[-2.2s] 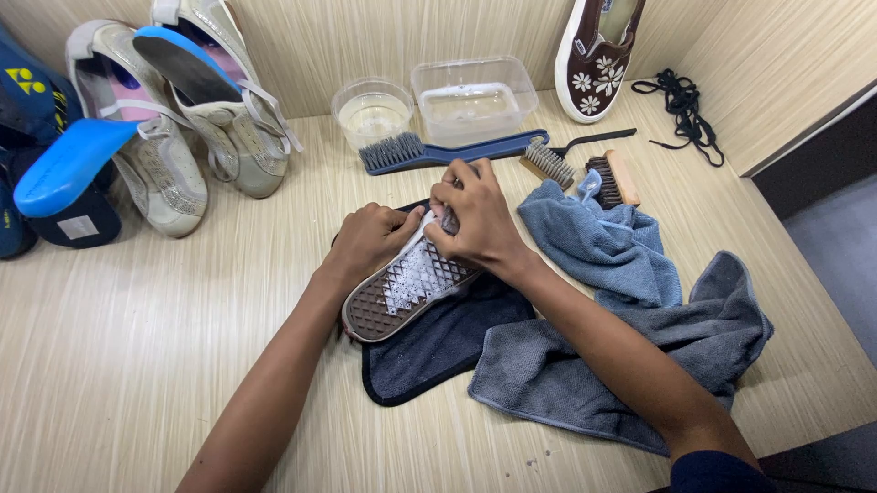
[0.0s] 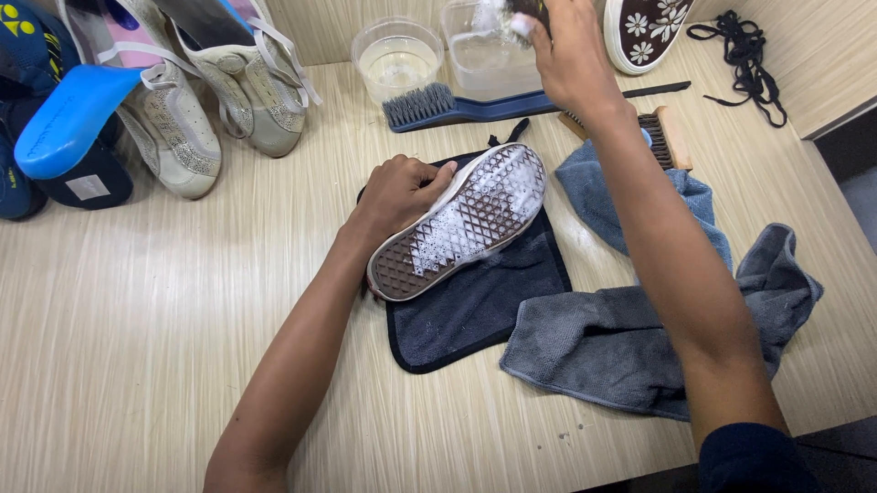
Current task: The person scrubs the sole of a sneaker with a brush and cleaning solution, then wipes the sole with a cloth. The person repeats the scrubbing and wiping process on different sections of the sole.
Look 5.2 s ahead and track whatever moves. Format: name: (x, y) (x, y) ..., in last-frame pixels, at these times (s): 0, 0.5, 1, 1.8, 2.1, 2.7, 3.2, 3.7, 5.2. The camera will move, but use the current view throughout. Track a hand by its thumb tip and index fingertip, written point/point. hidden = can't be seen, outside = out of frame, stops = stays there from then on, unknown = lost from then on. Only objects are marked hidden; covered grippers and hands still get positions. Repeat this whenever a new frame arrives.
sneaker with brown waffle sole: (459, 225) (454, 233) (450, 228) (445, 237) (447, 234) (447, 236) (452, 236) (441, 237) (448, 237)
dark wooden scrub brush with yellow logo: (525, 16) (510, 151) (526, 155) (491, 161) (505, 168) (504, 211) (517, 175) (466, 209) (502, 186)
right hand: (524, 36)/outside (483, 183)/(494, 141) (494, 181)/(505, 161) (451, 208)/(470, 178) (473, 196)/(494, 178) (486, 234)/(498, 221) (494, 202)/(504, 190) (453, 227)/(463, 214) (492, 200)/(498, 192)

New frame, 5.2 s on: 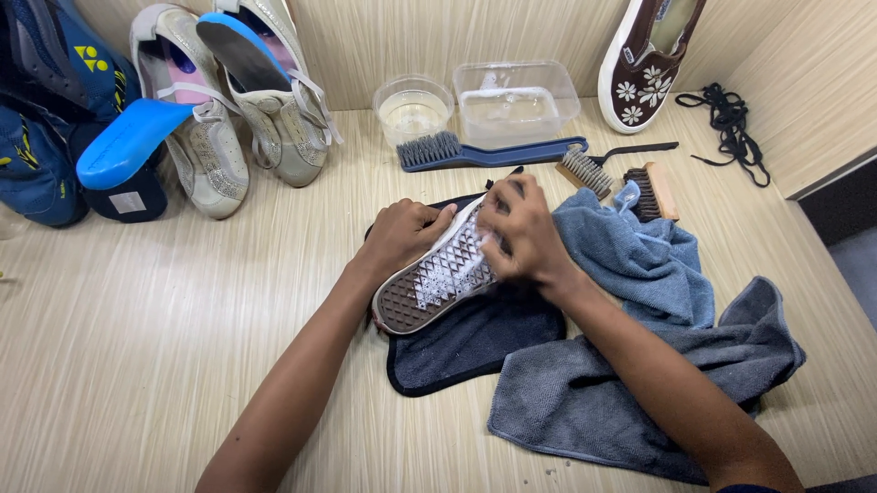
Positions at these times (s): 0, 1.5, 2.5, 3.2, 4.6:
dark wooden scrub brush with yellow logo: (499, 223) (492, 191) (498, 224) (543, 198) (551, 200)
right hand: (489, 236)/(496, 229) (469, 229)/(479, 204) (490, 228)/(498, 195) (518, 214)/(532, 188) (529, 206)/(539, 191)

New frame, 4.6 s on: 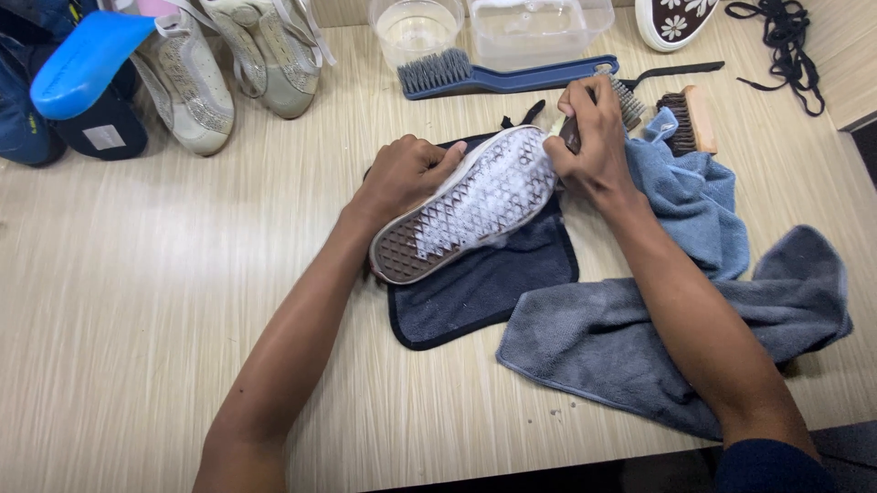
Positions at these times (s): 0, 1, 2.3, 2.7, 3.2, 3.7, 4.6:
dark wooden scrub brush with yellow logo: (571, 129) (507, 162) (485, 136) (526, 104) (505, 129) (526, 134) (528, 163)
left hand: (463, 148)/(418, 181) (461, 143)/(430, 190) stops
right hand: (546, 137)/(558, 118) (488, 188)/(500, 153) (464, 174)/(480, 139) (488, 144)/(508, 117) (490, 152)/(508, 124) (502, 170)/(517, 141) (509, 191)/(523, 166)

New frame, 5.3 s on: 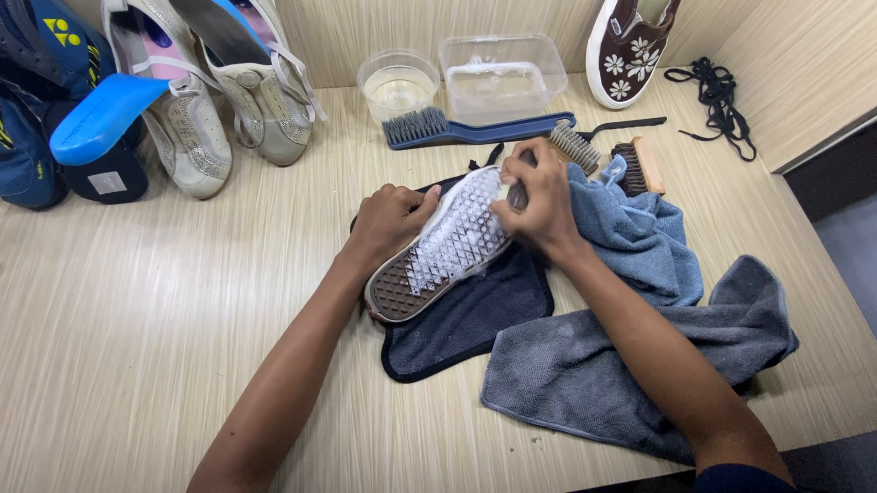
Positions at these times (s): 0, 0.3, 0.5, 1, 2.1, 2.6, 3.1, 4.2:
dark wooden scrub brush with yellow logo: (519, 182) (489, 201) (485, 195) (484, 153) (473, 192) (487, 153) (462, 177) (490, 161)
right hand: (498, 202)/(516, 188) (475, 217)/(488, 202) (465, 219)/(477, 205) (459, 182)/(476, 167) (460, 211)/(472, 186) (460, 184)/(479, 167) (446, 197)/(462, 178) (468, 184)/(484, 169)

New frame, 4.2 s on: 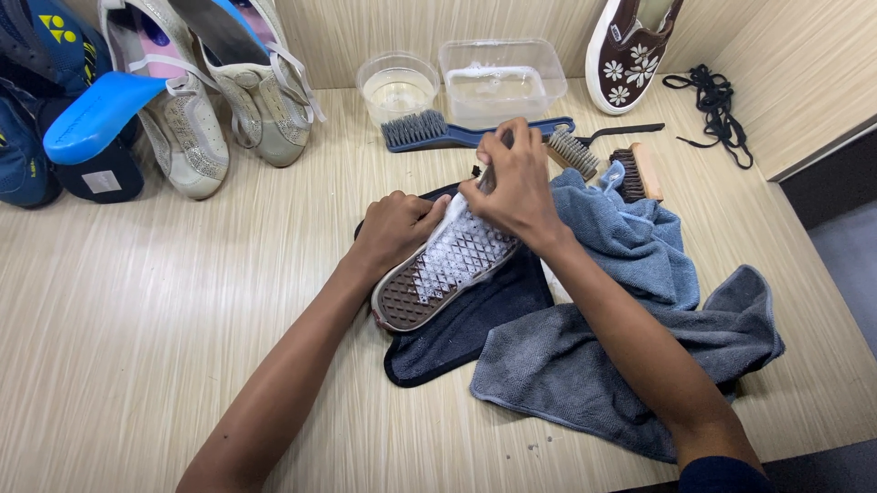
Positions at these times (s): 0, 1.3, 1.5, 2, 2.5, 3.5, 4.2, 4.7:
dark wooden scrub brush with yellow logo: (492, 167) (517, 180) (510, 188) (520, 171) (502, 190) (521, 172) (505, 198) (518, 175)
left hand: (449, 196)/(420, 239) (440, 195)/(412, 236) (438, 194)/(412, 235) (436, 192)/(409, 235) stops
right hand: (469, 190)/(485, 175) (501, 195)/(513, 183) (494, 208)/(503, 194) (497, 196)/(507, 183) (487, 206)/(498, 191) (498, 197)/(509, 185) (489, 220)/(498, 204) (497, 203)/(508, 190)

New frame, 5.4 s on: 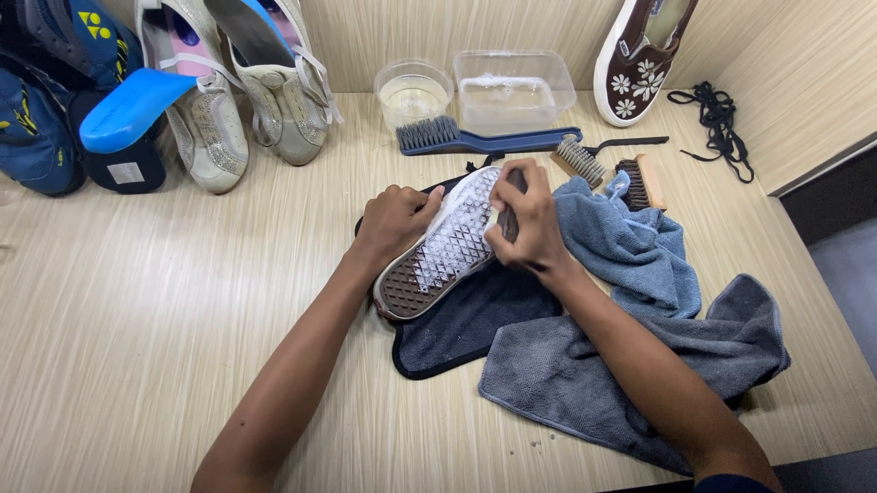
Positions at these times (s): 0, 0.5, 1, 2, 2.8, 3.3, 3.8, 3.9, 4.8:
dark wooden scrub brush with yellow logo: (508, 207) (511, 172) (469, 215) (469, 191) (450, 219) (477, 176) (458, 199) (482, 179) (475, 189)
left hand: (442, 190)/(421, 232) (442, 191)/(419, 232) (444, 190)/(421, 234) (446, 198)/(421, 232) (443, 208)/(423, 230) (439, 207)/(428, 227) (446, 200)/(424, 230) (448, 197)/(428, 231) (452, 195)/(449, 216)
right hand: (489, 228)/(501, 213) (494, 196)/(505, 184) (459, 227)/(466, 197) (450, 219)/(463, 200) (421, 230)/(444, 216) (428, 204)/(460, 194) (421, 237)/(448, 199) (436, 211)/(470, 185) (460, 226)/(474, 142)

